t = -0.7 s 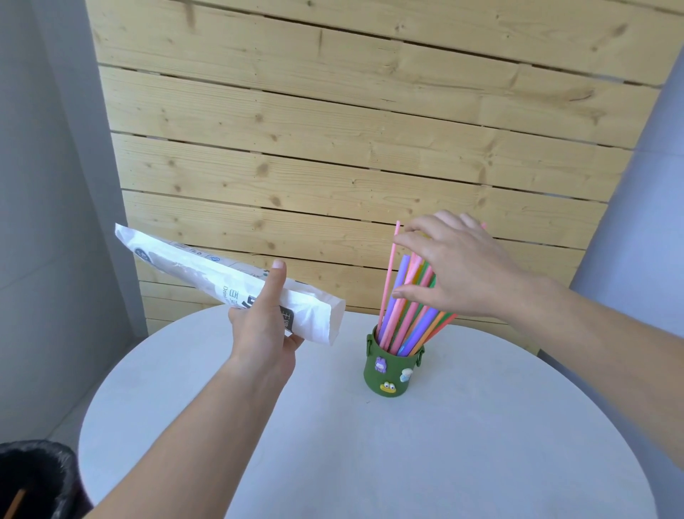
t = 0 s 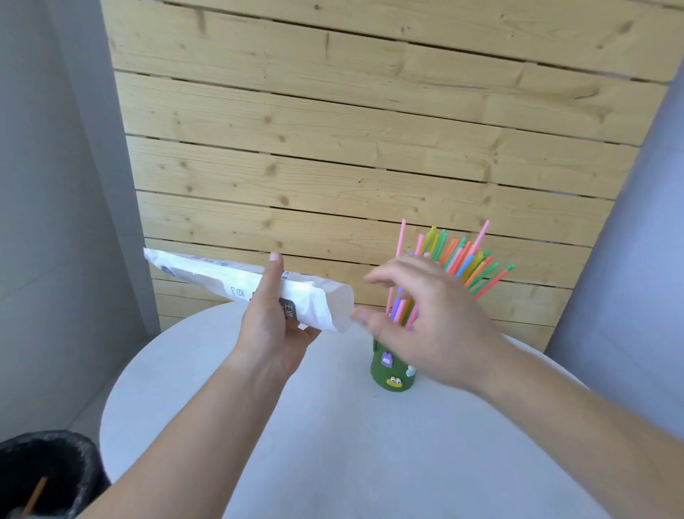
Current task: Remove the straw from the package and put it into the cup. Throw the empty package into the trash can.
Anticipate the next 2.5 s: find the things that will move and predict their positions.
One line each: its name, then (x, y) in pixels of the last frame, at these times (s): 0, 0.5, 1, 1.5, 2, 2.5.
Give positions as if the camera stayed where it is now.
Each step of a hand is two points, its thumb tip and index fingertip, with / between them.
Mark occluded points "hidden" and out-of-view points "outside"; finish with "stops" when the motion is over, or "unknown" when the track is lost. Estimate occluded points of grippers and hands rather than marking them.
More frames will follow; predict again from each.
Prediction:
white plastic straw package: (248, 286) (265, 312) (234, 389) (86, 466) outside outside
left hand: (282, 253)/(299, 272) (320, 283)/(335, 308) (351, 304)/(344, 304) (212, 311)/(199, 324) outside outside
right hand: (355, 311)/(365, 277) (357, 312)/(350, 324) (348, 329)/(349, 356) (248, 362)/(242, 391) (80, 450)/(29, 453) (70, 431)/(51, 433)

